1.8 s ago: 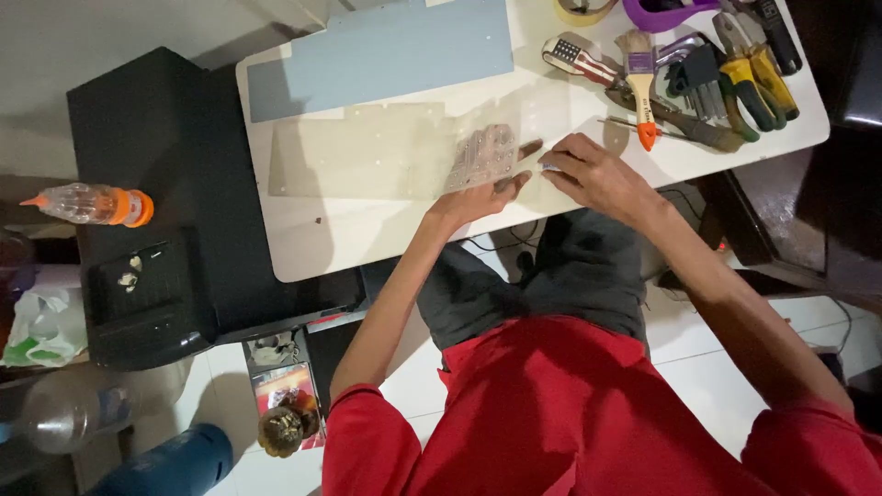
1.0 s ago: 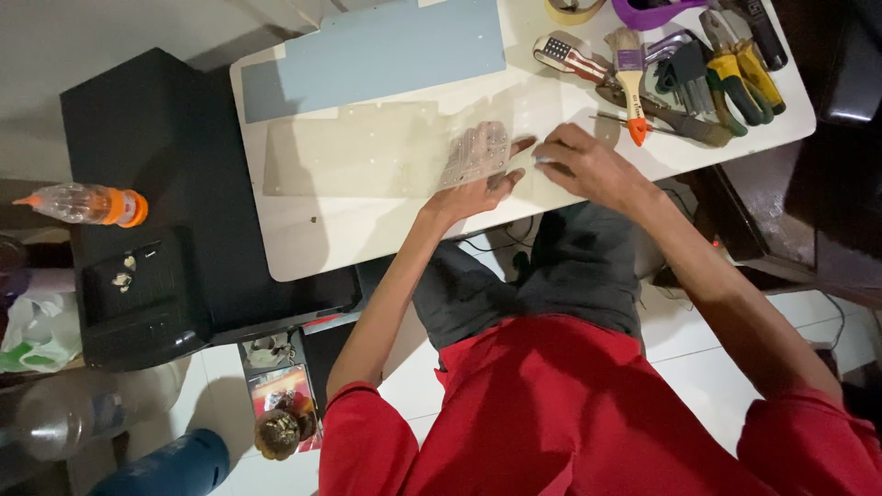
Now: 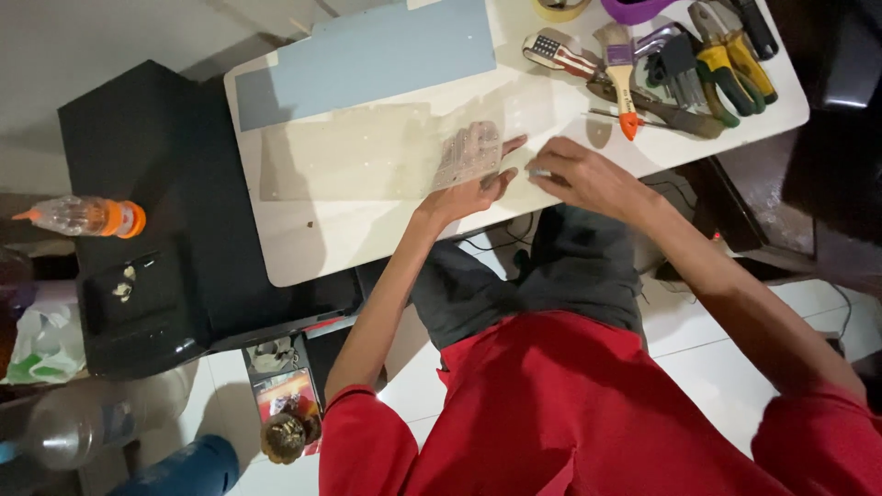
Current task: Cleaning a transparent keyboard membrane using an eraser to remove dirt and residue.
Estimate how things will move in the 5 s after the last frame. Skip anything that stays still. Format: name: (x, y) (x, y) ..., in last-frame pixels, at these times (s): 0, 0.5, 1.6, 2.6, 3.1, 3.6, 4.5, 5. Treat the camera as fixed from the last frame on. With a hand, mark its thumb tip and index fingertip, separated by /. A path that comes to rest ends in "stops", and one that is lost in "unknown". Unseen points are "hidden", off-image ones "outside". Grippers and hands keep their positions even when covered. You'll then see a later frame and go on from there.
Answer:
small white eraser: (539, 172) (538, 166) (539, 153) (536, 156) (536, 161) (535, 161) (541, 172) (542, 186)
left hand: (514, 173)/(524, 137) (517, 173)/(529, 138) (521, 171)/(521, 130) (512, 166)/(525, 135) (460, 125)/(473, 99) (493, 166)/(471, 132) (498, 187)/(520, 146) (505, 189)/(519, 149)
right hand: (538, 180)/(535, 169) (537, 173)/(533, 163) (535, 160)/(532, 151) (532, 163)/(529, 154) (532, 170)/(529, 159) (531, 168)/(530, 158) (542, 178)/(540, 168) (540, 196)/(537, 185)

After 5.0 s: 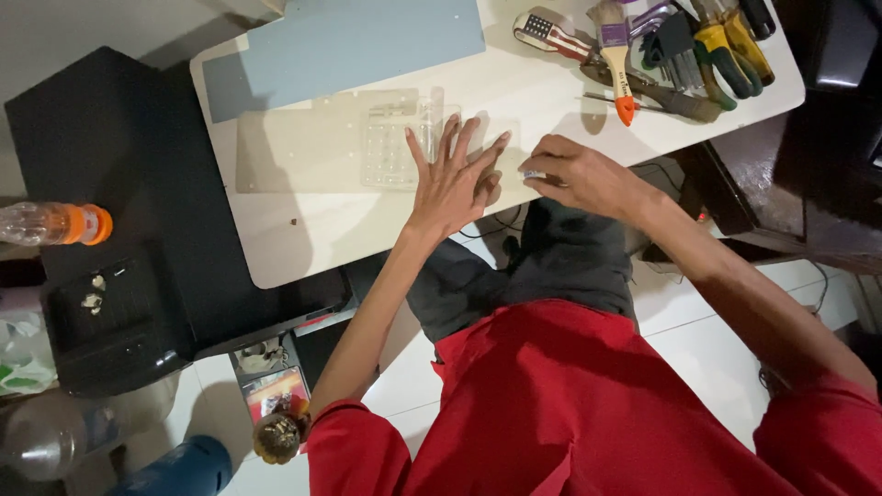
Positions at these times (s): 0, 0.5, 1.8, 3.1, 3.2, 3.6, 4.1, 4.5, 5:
small white eraser: (533, 174) (530, 177) (530, 130) (527, 175) (525, 181) (524, 161) (517, 144) (526, 141) (519, 166)
left hand: (494, 178)/(508, 137) (489, 177)/(506, 137) (497, 172)/(493, 156) (489, 173)/(505, 131) (489, 175)/(503, 131) (486, 176)/(501, 131) (489, 179)/(484, 158) (493, 174)/(485, 161) (487, 175)/(503, 133)
right hand: (531, 185)/(528, 173) (528, 183)/(524, 172) (527, 139)/(522, 128) (524, 183)/(518, 171) (524, 190)/(519, 179) (521, 168)/(515, 154) (520, 154)/(510, 147) (526, 153)/(514, 138) (523, 175)/(510, 163)

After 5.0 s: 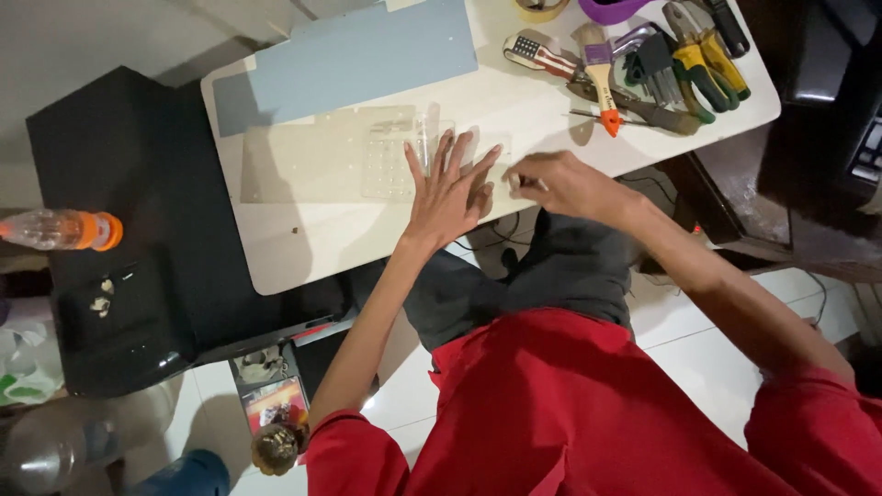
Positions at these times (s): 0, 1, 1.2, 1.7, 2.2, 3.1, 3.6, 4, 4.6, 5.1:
small white eraser: (515, 182) (514, 185) (516, 176) (516, 184) (515, 193) (515, 161) (512, 148) (516, 159) (520, 152) (517, 162)
left hand: (485, 191)/(500, 151) (487, 193)/(503, 148) (489, 188)/(502, 148) (490, 191)/(502, 149) (488, 191)/(503, 149) (486, 196)/(492, 162) (494, 191)/(486, 177) (489, 193)/(500, 156) (485, 194)/(485, 173) (487, 194)/(496, 156)
right hand: (520, 191)/(507, 179) (518, 192)/(505, 182) (522, 187)/(510, 176) (519, 192)/(511, 184) (521, 202)/(507, 188) (515, 167)/(504, 151) (511, 154)/(501, 134) (520, 172)/(508, 152) (521, 159)/(509, 142) (522, 174)/(512, 154)

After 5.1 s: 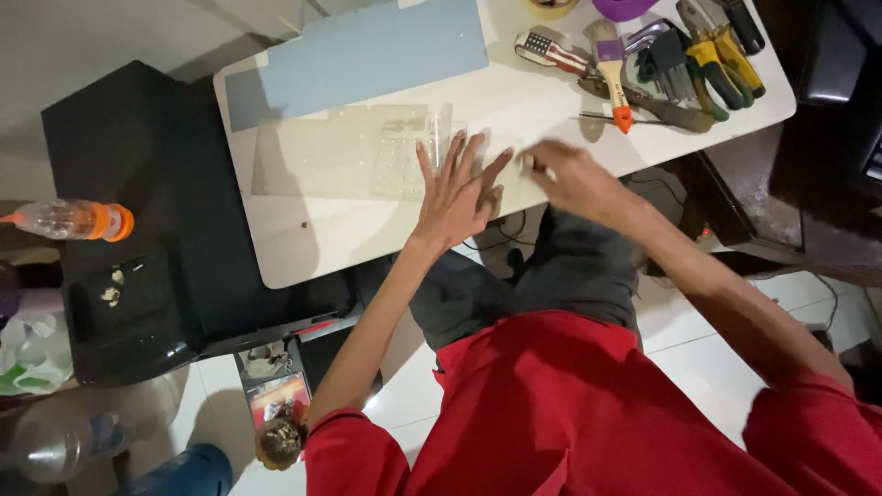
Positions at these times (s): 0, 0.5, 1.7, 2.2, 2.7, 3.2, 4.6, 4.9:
small white eraser: (528, 161) (525, 179) (532, 145) (537, 154) (513, 155) (501, 147) (505, 183) (503, 193)
left hand: (496, 192)/(507, 154) (496, 189)/(511, 150) (497, 189)/(509, 150) (499, 184)/(512, 146) (469, 185)/(487, 149) (472, 186)/(483, 170) (481, 174)/(496, 142) (482, 173)/(498, 144)
right hand: (532, 173)/(523, 152) (532, 190)/(519, 172) (533, 156)/(522, 137) (536, 166)/(528, 145) (516, 161)/(503, 146) (502, 153)/(490, 138) (510, 192)/(496, 178) (506, 201)/(493, 188)

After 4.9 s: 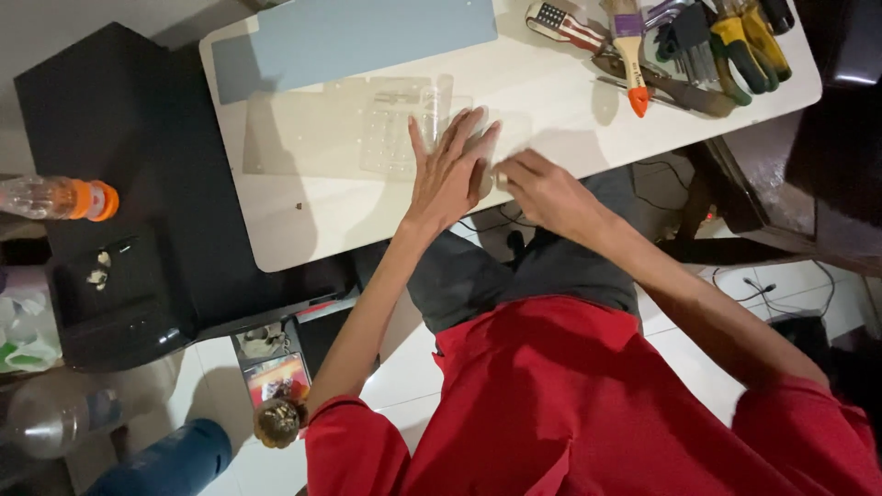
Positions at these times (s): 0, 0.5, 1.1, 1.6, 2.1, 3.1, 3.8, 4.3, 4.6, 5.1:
small white eraser: (503, 178) (506, 160) (510, 167) (511, 132) (506, 181) (497, 164) (497, 180) (511, 181) (503, 122) (514, 114)
left hand: (481, 157)/(499, 126) (479, 162)/(499, 125) (478, 158)/(497, 122) (476, 165)/(492, 128) (480, 163)/(493, 126) (476, 166)/(491, 130) (476, 165)/(488, 123) (474, 162)/(488, 124) (470, 168)/(474, 151) (474, 164)/(478, 149)
right hand: (506, 186)/(493, 172) (507, 167)/(499, 153) (516, 173)/(499, 160) (513, 138)/(501, 120) (511, 181)/(501, 176) (492, 171)/(481, 156) (504, 186)/(487, 175) (516, 186)/(500, 174) (505, 129)/(492, 111) (516, 122)/(504, 106)

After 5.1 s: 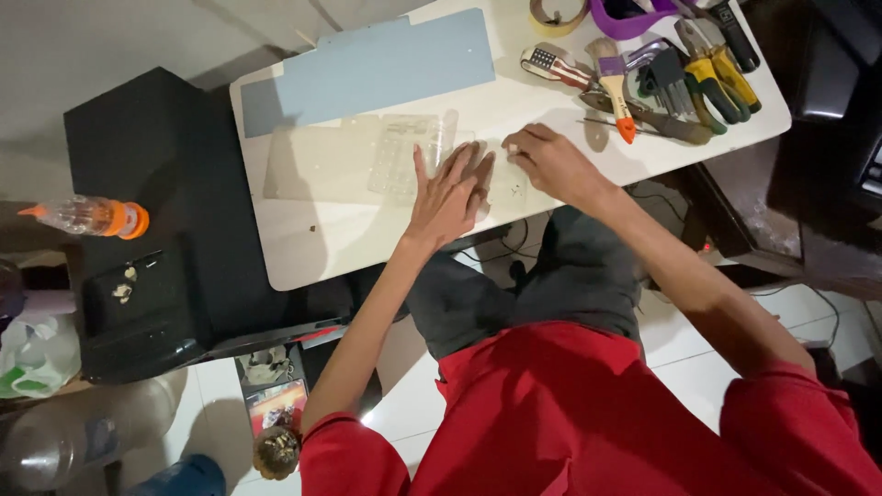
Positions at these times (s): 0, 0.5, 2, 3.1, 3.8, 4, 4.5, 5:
small white eraser: (513, 149) (526, 153) (576, 117) stops
paintbrush with orange-tipped handle: (615, 87) (615, 87) (613, 87) (542, 222) (515, 200) (537, 188) (567, 167) (552, 222)
left hand: (477, 195)/(480, 182) (476, 196)/(480, 176) (456, 200)/(488, 159) (459, 194)/(491, 159) (466, 202)/(485, 159) (466, 196)/(487, 161) (458, 196)/(491, 159) (456, 190)/(490, 156)
right hand: (515, 157)/(504, 142) (525, 161)/(516, 146) (624, 136)/(625, 107) (562, 232)/(563, 217) (531, 205)/(530, 192) (547, 184)/(550, 174) (590, 164)/(586, 158) (577, 226)/(583, 216)

